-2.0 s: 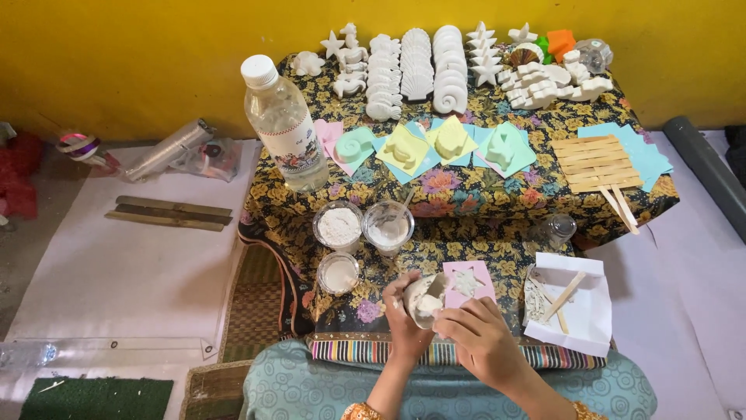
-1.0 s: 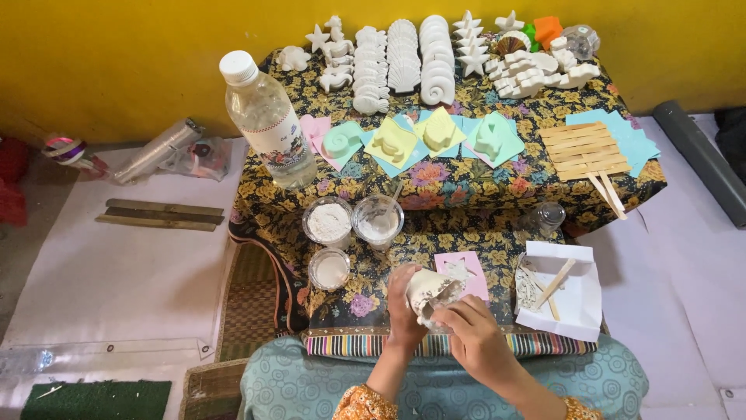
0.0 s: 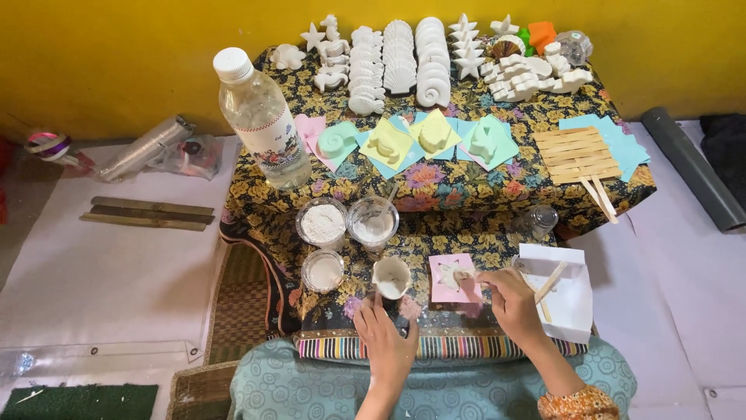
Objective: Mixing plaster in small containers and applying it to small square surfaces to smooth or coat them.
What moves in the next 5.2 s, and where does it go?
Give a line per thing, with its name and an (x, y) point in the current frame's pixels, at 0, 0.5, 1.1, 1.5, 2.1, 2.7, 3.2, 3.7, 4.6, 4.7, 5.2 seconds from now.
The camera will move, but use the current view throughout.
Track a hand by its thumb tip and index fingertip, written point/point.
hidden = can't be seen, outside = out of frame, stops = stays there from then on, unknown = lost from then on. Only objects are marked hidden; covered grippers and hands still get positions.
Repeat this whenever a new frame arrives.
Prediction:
small plastic spoon: (465, 279) (463, 279) (464, 277) (465, 275) (465, 273) (464, 275) (466, 274) (473, 270) (472, 270) (472, 272) (478, 268)
left hand: (413, 320)/(377, 296) (430, 303)/(430, 297) (458, 282)/(444, 296) (458, 284)/(444, 291) (456, 281)/(438, 294) (456, 279)/(443, 294) (457, 287)/(442, 291) (452, 278)/(435, 294) (432, 284)/(433, 295) stops
right hand: (492, 288)/(477, 276) (489, 286)/(475, 276) (485, 286)/(473, 278) (489, 288)/(473, 277) (485, 285)/(473, 281) (480, 290)/(469, 284) (487, 289)/(474, 282) (495, 287)/(485, 281) (494, 282)/(483, 274) (496, 281)/(484, 271) (500, 268)/(491, 261)

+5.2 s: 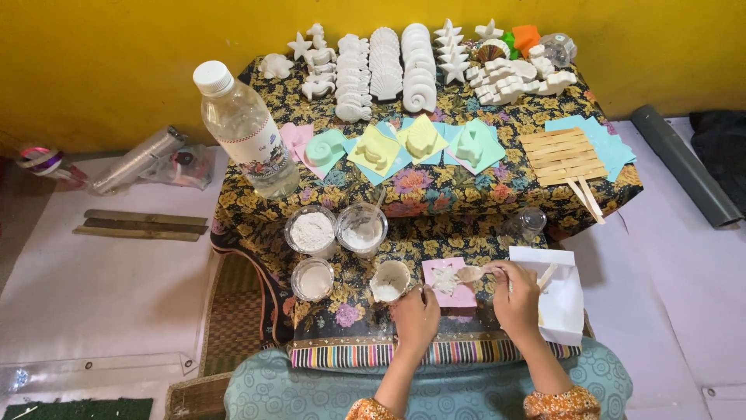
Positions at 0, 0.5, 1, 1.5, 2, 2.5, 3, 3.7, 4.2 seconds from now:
small plastic spoon: (474, 273) (476, 257) (323, 278) (318, 285) (321, 291) stops
wooden craft stick: hidden hidden hidden hidden (331, 286) (330, 299) (470, 296) (480, 296) (473, 292)
left hand: (428, 291)/(428, 302) (431, 305)/(435, 303) (343, 311)/(301, 303) (336, 298)/(316, 271) (338, 290)/(312, 278) (339, 298)/(319, 279) (343, 309)/(294, 292) (435, 291)/(431, 277) (437, 292)/(435, 278)
right hand: (495, 272)/(486, 266) (518, 258)/(505, 256) (327, 271)/(324, 268) (315, 323)/(318, 298) (335, 281)/(332, 285) (353, 314)/(334, 313) (498, 305)/(490, 297) (484, 321)/(488, 301) (483, 327)/(479, 304)

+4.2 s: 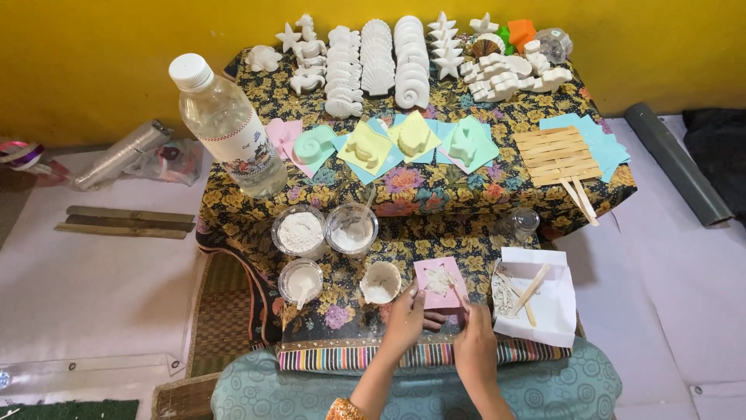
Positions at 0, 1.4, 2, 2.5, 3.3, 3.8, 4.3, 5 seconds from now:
wooden craft stick: (458, 294) (450, 300) (452, 308) (455, 307) (450, 299) (454, 310) (453, 311) (470, 294)
left hand: (422, 294)/(420, 279) (421, 294)/(422, 275) (420, 295)/(422, 275) (422, 295)/(422, 277) (420, 291)/(424, 283) (409, 283)/(429, 290) (410, 283)/(426, 288) (425, 303)/(422, 291)
right hand: (468, 329)/(464, 306) (461, 350)/(457, 315) (467, 348)/(462, 327) (469, 337)/(465, 325) (472, 335)/(461, 309) (476, 346)/(460, 317) (468, 345)/(460, 324) (481, 316)/(480, 302)

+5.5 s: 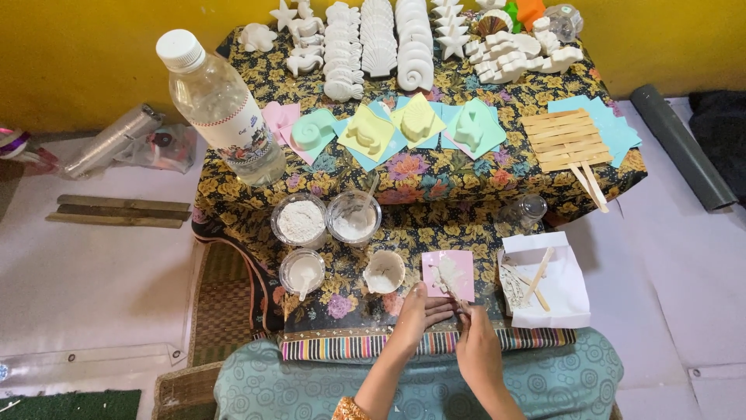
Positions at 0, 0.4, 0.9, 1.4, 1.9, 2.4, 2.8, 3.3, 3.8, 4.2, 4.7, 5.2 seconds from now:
pink square star mold: (448, 275) (451, 280) (453, 279) (454, 279) (454, 279) (454, 280) (456, 289) stops
wooden craft stick: (450, 292) (462, 285) (454, 296) (475, 305) (473, 314) (472, 320) (469, 303) (456, 314) (460, 314) (474, 303) (457, 314) (456, 301)
left hand: (419, 281)/(434, 287) (421, 282)/(421, 273) (414, 277)/(430, 284) (414, 277)/(431, 284) (414, 279)/(432, 286) (414, 279)/(430, 283) (424, 286)/(443, 307) (417, 282)/(441, 285) (414, 282)/(437, 279) stops
right hand: (465, 323)/(465, 312) (476, 303)/(475, 291) (477, 329)/(469, 309) (487, 327)/(484, 319) (487, 336)/(484, 322) (487, 338)/(486, 334) (485, 322)/(487, 311) (476, 340)/(468, 319) (477, 346)/(469, 323) (487, 326)/(486, 313) (464, 340)/(465, 327) (469, 322)/(469, 306)

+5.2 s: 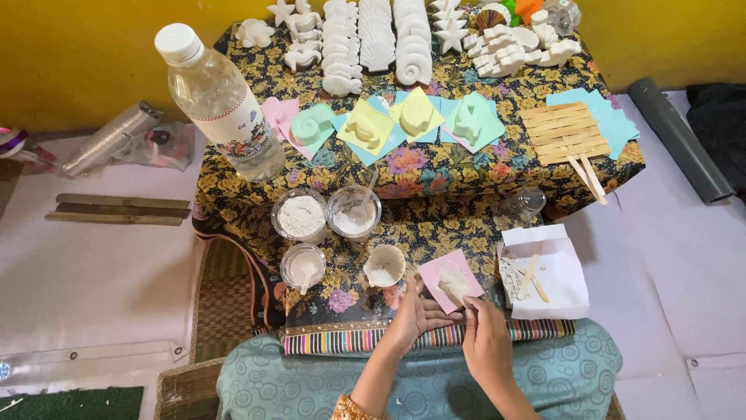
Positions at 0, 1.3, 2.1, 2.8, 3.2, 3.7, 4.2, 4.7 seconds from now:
pink square star mold: (450, 280) (449, 280) (451, 282) (452, 283) (452, 284) (466, 279) (453, 276) (440, 285)
wooden craft stick: (455, 294) (445, 291) (465, 293) (481, 308) (473, 311) (355, 276) (309, 266) (400, 277)
left hand: (406, 276)/(433, 275) (408, 278)/(433, 279) (408, 278)/(433, 285) (410, 280)/(434, 283) (409, 280)/(435, 284) (427, 288)/(437, 285) (408, 284)/(414, 277) (430, 291)/(431, 279)
right hand: (468, 315)/(467, 299) (461, 324)/(456, 302) (480, 318)/(480, 307) (499, 333)/(494, 321) (491, 331)/(487, 322) (386, 288)/(379, 273) (315, 252)/(319, 256) (426, 280)/(418, 274)

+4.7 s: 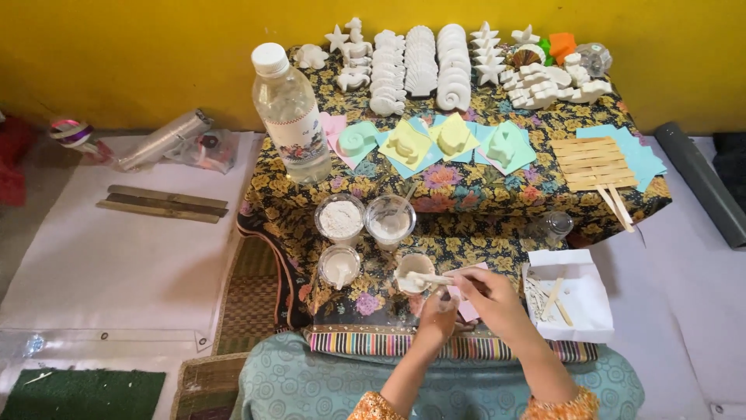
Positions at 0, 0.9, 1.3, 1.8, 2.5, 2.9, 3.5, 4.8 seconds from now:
wooden craft stick: (432, 279) (488, 303) (484, 301) (493, 305) (489, 310) (485, 303) (481, 295) (493, 314)
left hand: (457, 298)/(457, 288) (437, 282)/(456, 290) stops
right hand: (458, 283)/(449, 278) (505, 325)/(505, 316) (501, 324)/(502, 315) (513, 327)/(512, 320) (506, 331)/(506, 323) (504, 324)/(505, 319) (501, 314)/(499, 305) (515, 337)/(513, 326)

